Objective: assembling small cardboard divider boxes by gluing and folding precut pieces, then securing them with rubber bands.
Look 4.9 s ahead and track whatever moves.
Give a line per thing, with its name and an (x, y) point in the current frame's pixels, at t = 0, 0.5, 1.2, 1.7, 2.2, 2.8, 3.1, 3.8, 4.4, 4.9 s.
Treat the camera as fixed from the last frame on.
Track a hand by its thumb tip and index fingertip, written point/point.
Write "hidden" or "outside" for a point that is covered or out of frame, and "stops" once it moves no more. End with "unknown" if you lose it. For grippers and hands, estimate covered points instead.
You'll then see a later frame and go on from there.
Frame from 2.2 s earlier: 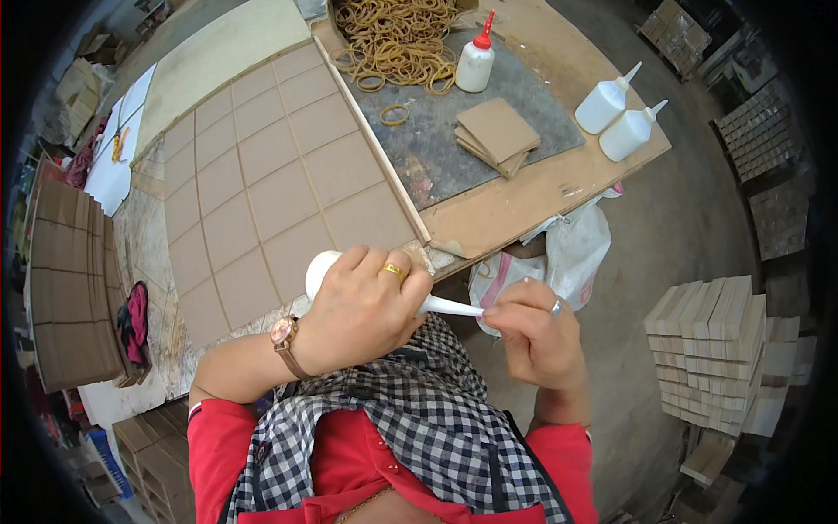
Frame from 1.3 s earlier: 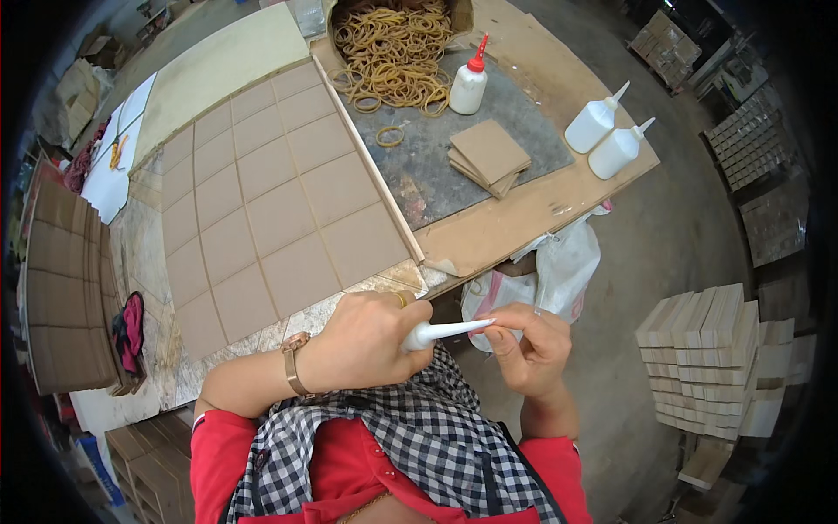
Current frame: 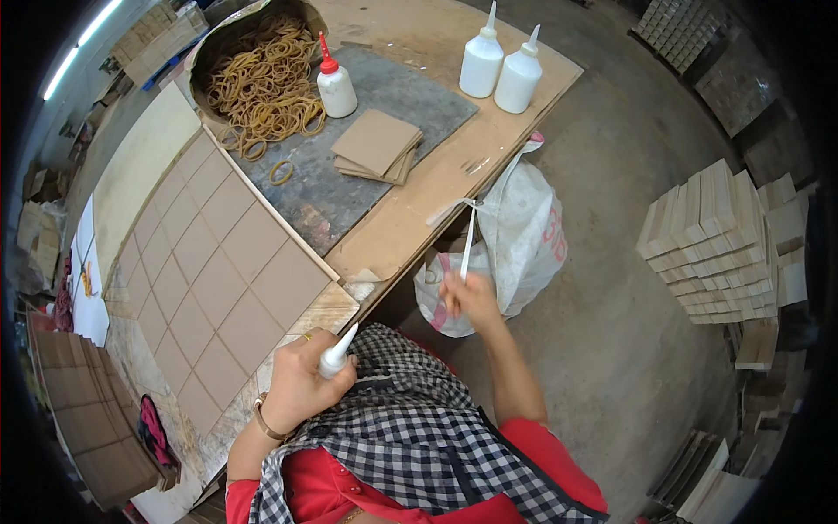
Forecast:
stained white glue bottle with long nozzle: (326, 365) (332, 357) (345, 354) (354, 328) (460, 277) (345, 337) (302, 388) (314, 385) (323, 387) (325, 385)
thin metal wire with white strip: (467, 242) (462, 217) (466, 226) (521, 263) (573, 311) (454, 255) (414, 264) (415, 255) (404, 242) (432, 264)
left hand: (352, 363)/(339, 357) (360, 355)/(347, 345) (369, 351)/(358, 342) (381, 326)/(372, 315) (479, 292)/(476, 278) (369, 332)/(357, 316) (320, 385)/(310, 377) (338, 377)/(323, 370) (344, 380)/(328, 374) (348, 380)/(332, 372)
right hand: (449, 271)/(443, 282) (472, 200)/(475, 205) (476, 200)/(480, 211) (583, 257)/(577, 265) (638, 330)/(624, 325) (453, 257)/(432, 261) (441, 240)/(418, 245) (437, 238)/(415, 247) (410, 226)/(400, 243) (460, 242)/(439, 250)

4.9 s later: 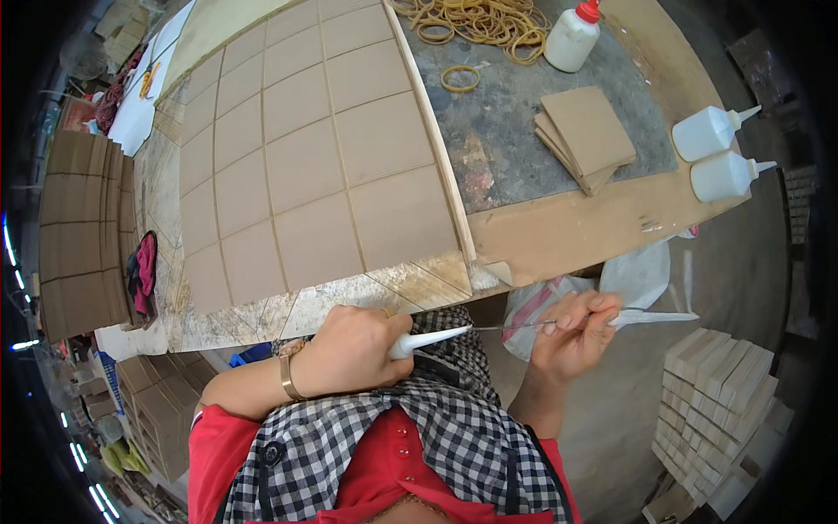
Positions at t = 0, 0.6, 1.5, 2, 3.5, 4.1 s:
thin metal wire with white strip: (584, 320) (588, 317) (597, 314) (594, 308) (577, 327) (677, 314)
right hand: (618, 316)/(594, 306) (619, 312)/(594, 304) (615, 304)/(587, 300) (609, 299)/(577, 296) (603, 318)/(582, 321) (694, 310)/(688, 306)

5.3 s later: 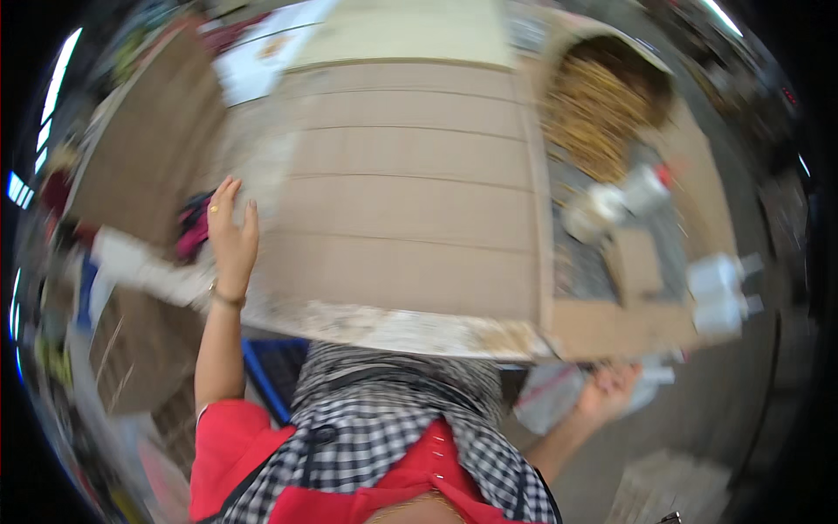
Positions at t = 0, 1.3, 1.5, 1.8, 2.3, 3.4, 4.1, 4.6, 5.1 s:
thin metal wire with white strip: (634, 375) (616, 402) (613, 423) (606, 384) (631, 370) (622, 423) (626, 425) (631, 403) (641, 381)
pink and dark grey cloth: (194, 225) (533, 390) (360, 321) (199, 206) (201, 219) (191, 234) stops
left hand: (285, 195)/(274, 168) (466, 395)/(485, 379) (317, 302)/(328, 278) (199, 235)/(186, 228) (183, 240)/(172, 235) (241, 207)/(238, 189) (249, 216)/(250, 200) (282, 223)/(287, 207) (451, 221)/(463, 205)
right hand: (635, 371)/(638, 361) (637, 412)/(628, 406) (644, 439)/(637, 434) (618, 388)/(614, 380) (629, 364)/(624, 360) (640, 446)/(640, 437) (644, 449)/(644, 439) (645, 405)/(640, 393) (645, 364)/(635, 354)

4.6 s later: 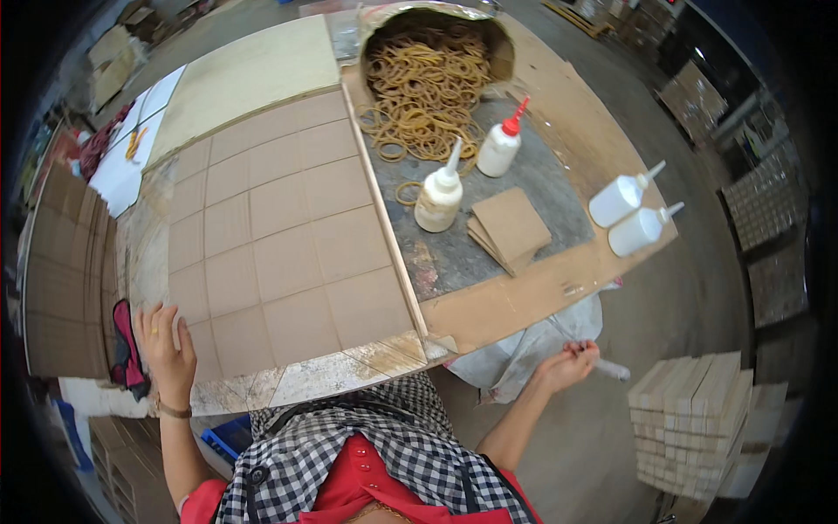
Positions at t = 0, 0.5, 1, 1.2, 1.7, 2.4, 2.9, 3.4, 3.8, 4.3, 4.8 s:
stained white glue bottle with long nozzle: (439, 198) (439, 198) (441, 182) (405, 184) (265, 271) (250, 110) (197, 103) (195, 107) (196, 107) (220, 98) (268, 79)
thin metal wire with white strip: (584, 352) (585, 328) (591, 330) stops
left hand: (175, 322)/(172, 308) (292, 271)/(295, 252) (459, 207)/(437, 170) (438, 211)/(407, 158) (286, 308)/(240, 236) (242, 390)/(224, 375) (257, 396)/(234, 377) (257, 398)/(236, 378) (257, 399)/(237, 377) (255, 399)/(238, 380) (253, 397)/(233, 383)
right hand: (600, 350)/(590, 340) (581, 311)/(568, 305) (585, 345)/(586, 342) (596, 348)/(618, 340) (306, 251)/(281, 233) (249, 93)/(267, 90) (189, 107)/(207, 85) (187, 112)/(205, 89) (190, 110)/(204, 88) (213, 98)/(229, 81) (265, 78)/(277, 66)

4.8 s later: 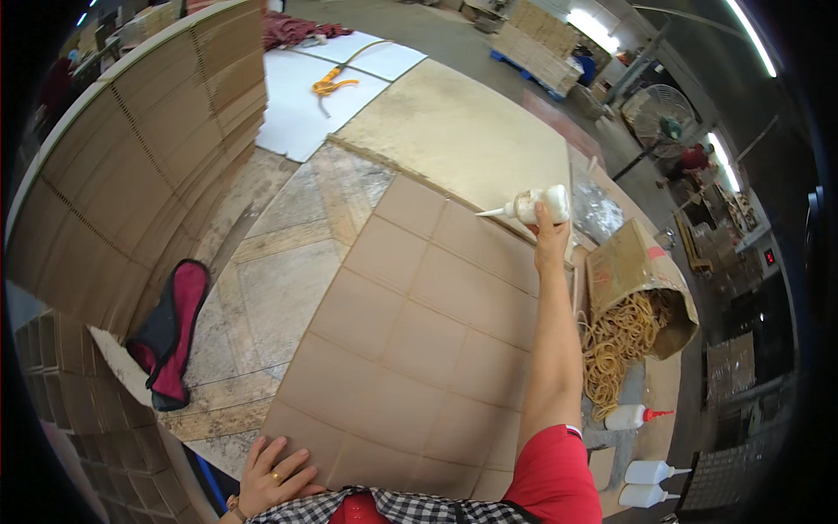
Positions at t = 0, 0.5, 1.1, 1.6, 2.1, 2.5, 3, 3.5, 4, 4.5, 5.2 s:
stained white glue bottle with long nozzle: (537, 206) (597, 256) (606, 262) (616, 274) (556, 275) (473, 228) (441, 205) (492, 228) (587, 297) (614, 318) (468, 297)
right hand: (539, 205)/(547, 196) (600, 254)/(606, 247) (601, 260)/(619, 257) (610, 271)/(627, 268) (565, 268)/(562, 263) (467, 218)/(481, 213) (423, 200)/(453, 190) (482, 224)/(503, 214) (586, 294)/(596, 286) (605, 314)/(628, 308) (462, 293)/(473, 280)

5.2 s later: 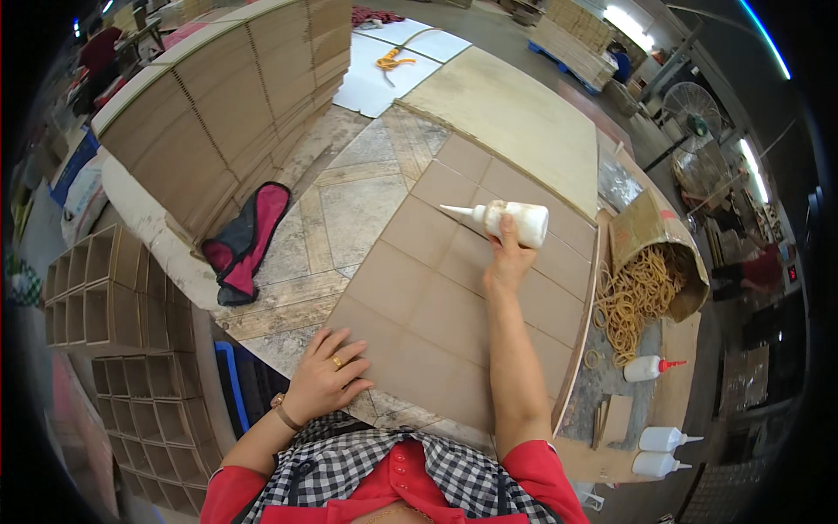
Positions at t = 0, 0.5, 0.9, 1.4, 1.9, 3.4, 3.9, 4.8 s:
stained white glue bottle with long nozzle: (511, 221) (474, 196) (500, 206) (602, 282) (631, 305) (452, 243) (463, 250) (620, 344)
left hand: (369, 386)/(363, 366) (372, 387)/(365, 368) (371, 388)/(365, 367) (366, 386)/(359, 364) (367, 382)/(364, 362) (378, 387)/(373, 360) (379, 387)/(374, 360) (347, 369)/(351, 346)
right hand: (507, 215)/(515, 211) (462, 192)/(483, 184) (487, 204)/(507, 195) (601, 281)/(608, 273) (627, 306)/(637, 296) (433, 247)/(459, 229) (442, 255)/(474, 232) (609, 348)/(620, 337)

